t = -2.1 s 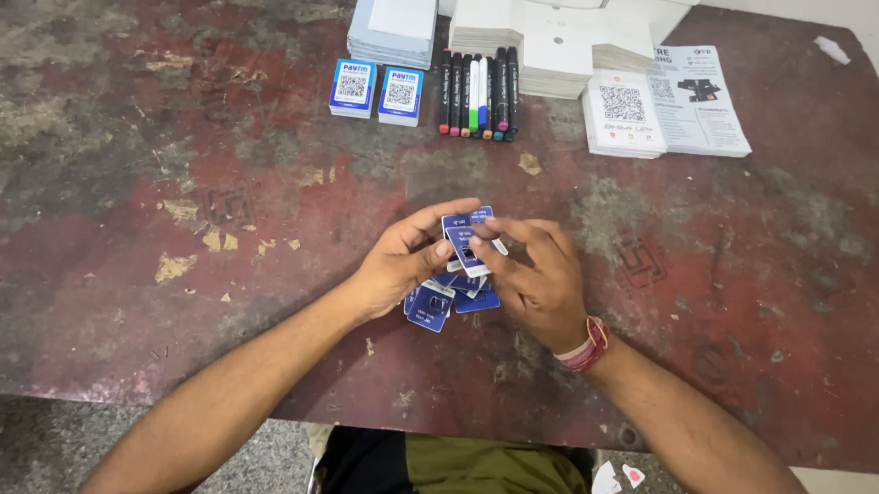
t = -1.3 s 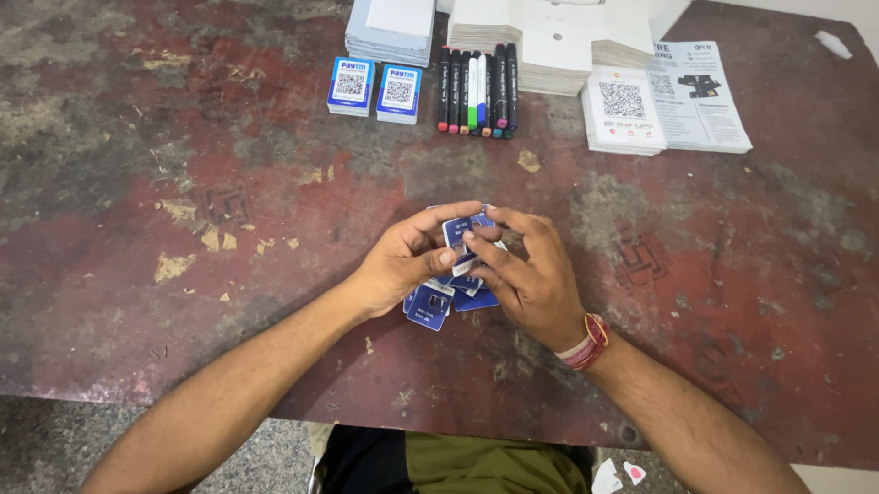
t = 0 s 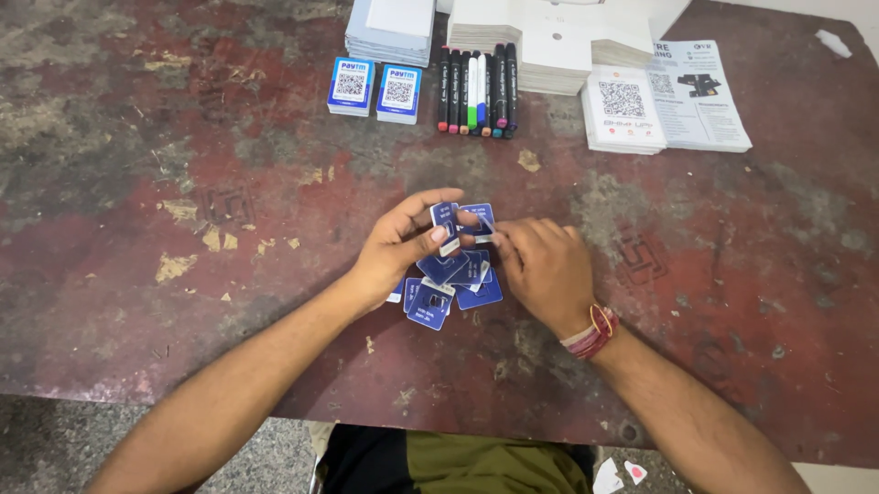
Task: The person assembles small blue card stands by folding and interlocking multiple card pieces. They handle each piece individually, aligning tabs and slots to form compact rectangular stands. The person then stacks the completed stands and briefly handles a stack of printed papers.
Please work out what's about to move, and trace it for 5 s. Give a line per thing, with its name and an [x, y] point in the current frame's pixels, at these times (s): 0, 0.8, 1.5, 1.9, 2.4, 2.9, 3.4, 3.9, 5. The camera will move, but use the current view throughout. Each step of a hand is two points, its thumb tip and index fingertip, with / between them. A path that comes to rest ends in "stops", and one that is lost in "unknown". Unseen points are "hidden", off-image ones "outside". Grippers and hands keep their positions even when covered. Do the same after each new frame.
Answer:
stack of small blue cards: [445, 228] [468, 257] [464, 249] [460, 249] [421, 207] [425, 213] [441, 226] [455, 240] [462, 250]
small blue card: [485, 229] [483, 260] hidden hidden hidden hidden hidden hidden hidden
small blue card: hidden hidden hidden hidden hidden [469, 252] [488, 241] [475, 249] [466, 250]
left hand: [443, 230]/[459, 193] [473, 274]/[485, 223] [459, 256]/[477, 211] [460, 256]/[477, 213] [409, 202]/[428, 168] [416, 208]/[433, 174] [438, 231]/[455, 188] [456, 258]/[473, 209] [457, 261]/[476, 214]
right hand: [495, 237]/[497, 231] [490, 252]/[509, 259] [471, 278]/[468, 242] [470, 278]/[471, 242] [449, 299]/[443, 264] [483, 251]/[481, 237] [503, 235]/[495, 229] [493, 246]/[497, 237] [475, 281]/[476, 245]

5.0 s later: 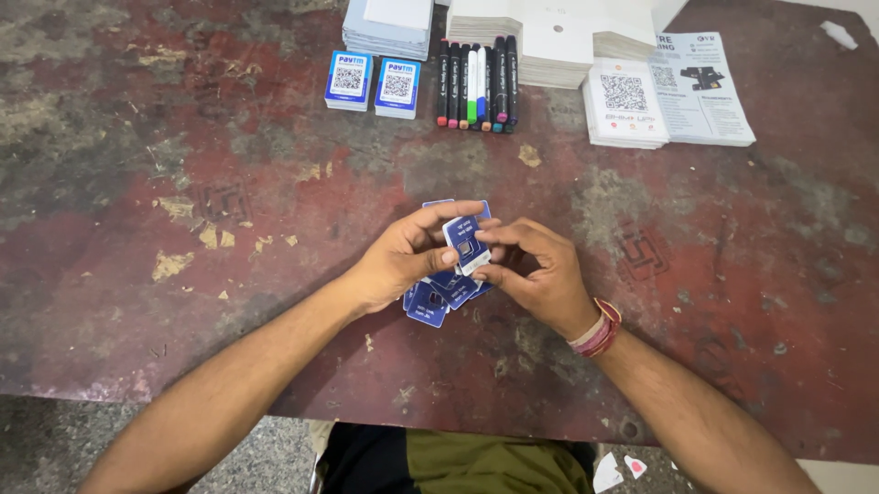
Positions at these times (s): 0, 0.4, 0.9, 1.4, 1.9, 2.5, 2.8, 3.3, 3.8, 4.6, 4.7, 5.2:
stack of small blue cards: [464, 244] [464, 245] [426, 195] [430, 203] [443, 218] [470, 268] [473, 272] [467, 265] [466, 253] [422, 198] [422, 198] [428, 203]
small blue card: hidden hidden [451, 265] [462, 258] [473, 256] [477, 267] hidden hidden hidden hidden hidden hidden
left hand: [459, 255]/[479, 207] [460, 256]/[480, 208] [419, 196]/[427, 158] [425, 203]/[434, 165] [438, 215]/[456, 180] [467, 280]/[491, 240] [468, 285]/[491, 240] [464, 268]/[490, 222] [460, 259]/[483, 212] [411, 194]/[427, 161] [411, 194]/[427, 163] [417, 200]/[432, 167]
right hand: [477, 275]/[478, 238] [475, 274]/[476, 233] [449, 315]/[435, 273] [477, 262]/[473, 248] [492, 256]/[475, 238] [486, 271]/[495, 248] [482, 270]/[493, 239] [461, 299]/[481, 235] [464, 299]/[493, 226] [462, 290]/[458, 264] [471, 273]/[467, 257] [453, 307]/[448, 262]

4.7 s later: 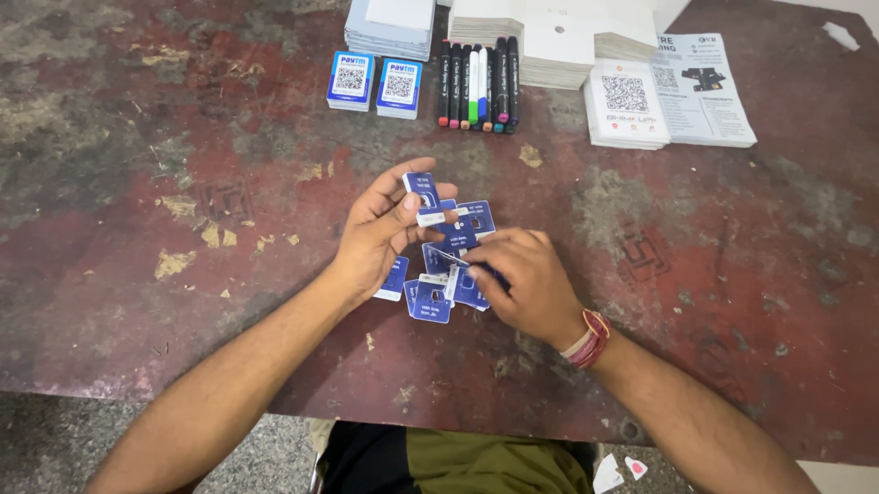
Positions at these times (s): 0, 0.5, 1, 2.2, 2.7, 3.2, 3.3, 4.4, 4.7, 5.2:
stack of small blue cards: [423, 199] [429, 204] [432, 208] [463, 245] [468, 264] [454, 238] [447, 228] [439, 216] [443, 221] [460, 242]
small blue card: [450, 258] [441, 277] [447, 268] [471, 262] [472, 264] hidden hidden hidden hidden hidden
small blue card: hidden hidden hidden [482, 284] [484, 287] [482, 281] [481, 283] [484, 276] [485, 268] [475, 266]
left hand: [412, 195]/[428, 163] [418, 201]/[434, 168] [423, 204]/[440, 173] [457, 249]/[482, 221] [460, 268]/[489, 239] [445, 234]/[470, 213] [435, 221]/[460, 199] [425, 206]/[451, 180] [433, 212]/[456, 185] [455, 242]/[484, 216]
right hand: [471, 274]/[468, 257] [454, 308]/[448, 263] [466, 286]/[461, 268] [487, 258]/[487, 234] [487, 259]/[484, 235] [493, 250]/[498, 224] [482, 265]/[496, 228] [476, 284]/[475, 247] [487, 264]/[492, 244] [494, 265]/[515, 231]

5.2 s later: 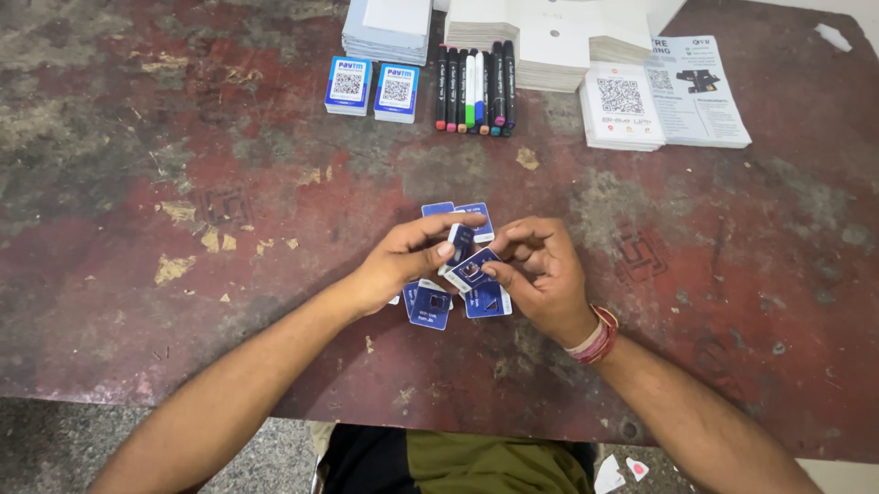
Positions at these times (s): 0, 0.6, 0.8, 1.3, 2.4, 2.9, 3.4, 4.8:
stack of small blue cards: [457, 246] [466, 268] [470, 272] [461, 250] [434, 213] [436, 216] [441, 222] [461, 255]
blue card with white logo: [468, 220] [468, 220] [468, 220] [468, 220] [464, 253] [469, 260] [474, 266] [481, 265]
left hand: [452, 246]/[481, 220] [461, 264]/[489, 238] [464, 273]/[493, 240] [453, 254]/[476, 214] [429, 211]/[432, 173] [429, 210]/[436, 175] [432, 214]/[443, 182] [460, 256]/[486, 230]
right hand: [492, 269]/[512, 235] [487, 268]/[509, 228] [484, 270]/[504, 232] [497, 256]/[512, 218] [469, 286]/[469, 226] [470, 286]/[473, 236] [476, 283]/[479, 246] [503, 250]/[525, 231]

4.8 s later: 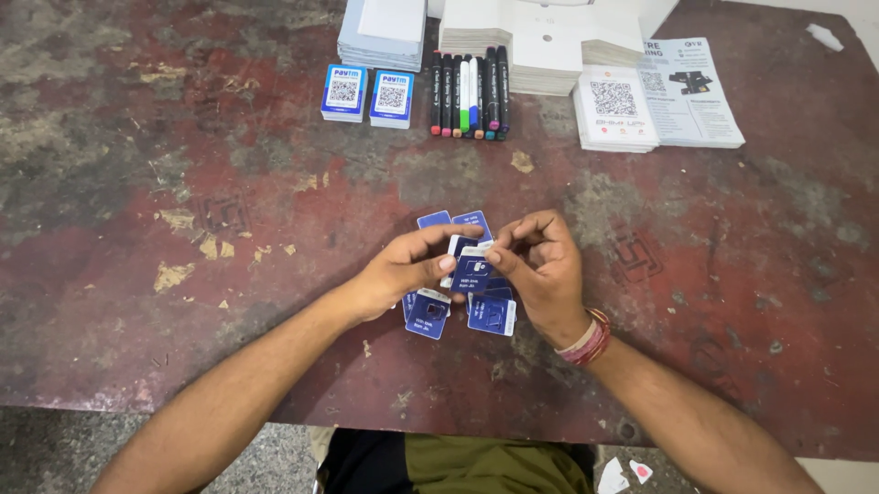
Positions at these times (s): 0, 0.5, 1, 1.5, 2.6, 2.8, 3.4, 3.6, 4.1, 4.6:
stack of small blue cards: [455, 258] [459, 257] [447, 241] [453, 241] [454, 243] [459, 254] [460, 255] [461, 256] [462, 267] [434, 223]
blue card with white logo: [472, 269] [470, 266] [474, 249] [481, 238] [456, 241] hidden hidden hidden hidden hidden
left hand: [453, 259]/[480, 233] [455, 257]/[484, 235] [437, 236]/[469, 213] [448, 257]/[463, 210] [444, 246]/[464, 208] [452, 256]/[471, 220] [454, 265]/[474, 216] [456, 266]/[475, 219] [459, 276]/[476, 213] [429, 225]/[432, 174]
right hand: [496, 252]/[518, 233] [490, 253]/[506, 243] [495, 251]/[490, 243] [500, 251]/[496, 255] [470, 285]/[489, 273] [468, 283]/[476, 265] [468, 285]/[470, 258] [468, 284]/[472, 259] [464, 296]/[462, 247] [478, 285]/[489, 204]

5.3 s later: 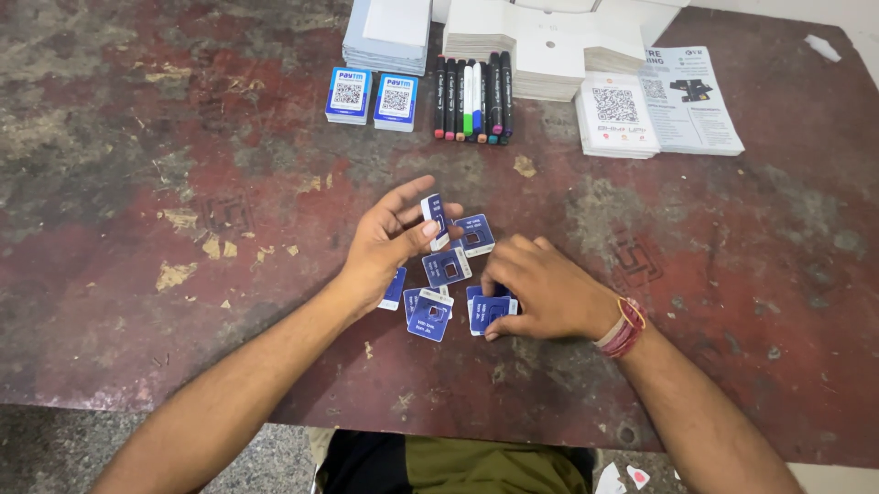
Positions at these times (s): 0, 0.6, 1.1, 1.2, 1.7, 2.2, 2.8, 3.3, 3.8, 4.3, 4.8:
stack of small blue cards: [435, 222] [440, 229] [454, 247] [455, 250] [461, 264] [466, 275] [470, 275] [464, 260] [460, 261] [470, 267] [472, 272]
small blue card: [494, 314] [494, 292] [492, 267] [494, 265] [490, 268] [481, 279] [485, 271] [506, 249] [482, 261] [478, 263] [478, 268]
left hand: [432, 226]/[432, 179] [439, 233]/[446, 191] [450, 247]/[472, 219] [451, 251]/[473, 223] [459, 267]/[481, 239] [465, 279]/[487, 250] [465, 284]/[490, 246] [460, 271]/[481, 221] [461, 268]/[483, 227] [464, 274]/[484, 235] [469, 284]/[485, 232]
right hand: [490, 342]/[494, 293] [485, 306]/[483, 274] [494, 274]/[480, 255] [499, 271]/[481, 254] [505, 269]/[489, 254] [500, 280]/[483, 267] [499, 279]/[485, 266] [516, 248]/[508, 239] [497, 259]/[503, 235] [483, 267]/[496, 244] [483, 273]/[488, 255]

